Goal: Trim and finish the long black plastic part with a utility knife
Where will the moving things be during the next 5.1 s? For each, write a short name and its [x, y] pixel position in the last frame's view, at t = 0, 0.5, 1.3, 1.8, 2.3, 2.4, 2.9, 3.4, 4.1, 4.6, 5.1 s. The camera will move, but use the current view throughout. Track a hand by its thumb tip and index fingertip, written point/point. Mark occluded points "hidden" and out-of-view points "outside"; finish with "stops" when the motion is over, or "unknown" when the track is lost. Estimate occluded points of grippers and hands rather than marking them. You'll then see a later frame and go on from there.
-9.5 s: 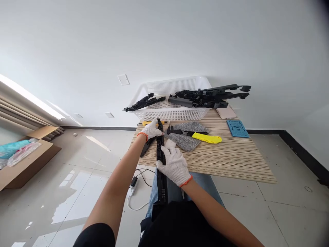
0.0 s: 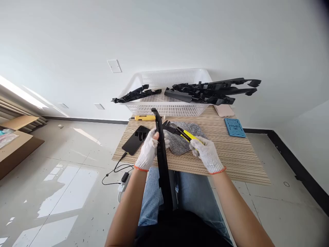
long black plastic part: [162, 161] [164, 169] [162, 167] [162, 166] [162, 166] [162, 166] [162, 166] [162, 168] stops
yellow utility knife: [188, 136] [181, 146] [188, 139] [186, 143] [184, 144] [188, 134] [187, 136] [187, 136] [188, 137] [185, 141] [184, 142]
left hand: [162, 132]/[162, 132] [172, 150]/[164, 134] [171, 148]/[162, 133] unknown

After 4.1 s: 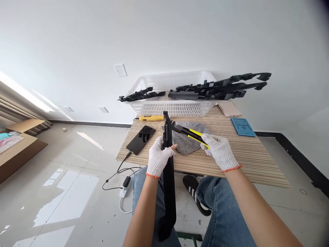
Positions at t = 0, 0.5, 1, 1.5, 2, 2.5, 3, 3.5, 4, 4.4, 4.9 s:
yellow utility knife: [195, 136] [192, 140] [191, 142] [192, 144] [191, 145] [191, 144] [191, 143] [192, 146] stops
left hand: [177, 145]/[171, 141] [178, 145]/[172, 140] [177, 145]/[172, 142] [174, 148]/[171, 144] [174, 148]/[171, 144] [175, 150]/[172, 143] [177, 150]/[172, 143] [178, 157]/[174, 144] [177, 151]/[173, 137] stops
right hand: [197, 137]/[197, 141] [195, 139]/[195, 143] [195, 140]/[195, 144] [195, 142]/[195, 146] [194, 143]/[196, 148] [191, 138]/[197, 146] [191, 139]/[199, 146] [192, 141]/[199, 149] [195, 143]/[199, 149] stops

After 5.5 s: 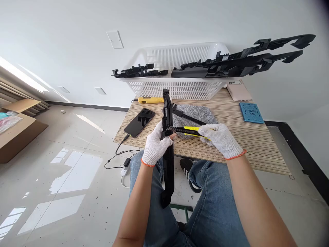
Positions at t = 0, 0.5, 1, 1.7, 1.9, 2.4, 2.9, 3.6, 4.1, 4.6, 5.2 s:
long black plastic part: [169, 150] [167, 153] [167, 154] [167, 154] [167, 154] [167, 154] [166, 153] [164, 151] stops
yellow utility knife: [191, 130] [190, 129] [191, 128] [193, 125] [192, 129] [191, 129] [191, 129] [195, 120] [195, 120] [202, 120] [199, 111]
left hand: [174, 135]/[171, 124] [172, 135]/[169, 120] [172, 135]/[169, 119] [173, 135]/[172, 127] [173, 134]/[172, 129] [174, 133]/[172, 131] unknown
right hand: [195, 129]/[198, 135] [195, 128]/[196, 132] [195, 128]/[195, 131] [197, 125]/[197, 130] [196, 126]/[196, 130] [196, 126]/[196, 130] [197, 125]/[197, 129] [198, 120]/[198, 125] [202, 120]/[202, 127] [206, 117]/[205, 124] [198, 108]/[199, 114]

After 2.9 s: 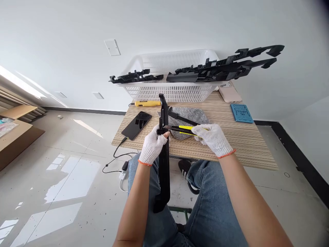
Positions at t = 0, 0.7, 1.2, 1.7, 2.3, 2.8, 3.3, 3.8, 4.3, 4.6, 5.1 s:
long black plastic part: [163, 154] [161, 152] [160, 151] [160, 152] [160, 153] [154, 157] [155, 151] [156, 152] [161, 150] [160, 154] [160, 157]
yellow utility knife: [186, 130] [189, 121] [189, 121] [196, 121] [193, 113] [192, 112] [189, 114] [184, 116] [182, 114] [183, 114] [187, 115]
right hand: [191, 126]/[192, 130] [192, 121]/[192, 126] [195, 121]/[196, 128] [199, 118]/[199, 125] [192, 110]/[193, 116] [194, 111]/[193, 118] [191, 111]/[191, 118] [188, 112]/[188, 120] [184, 112]/[185, 119] [181, 119]/[184, 119] [185, 121]/[186, 118]

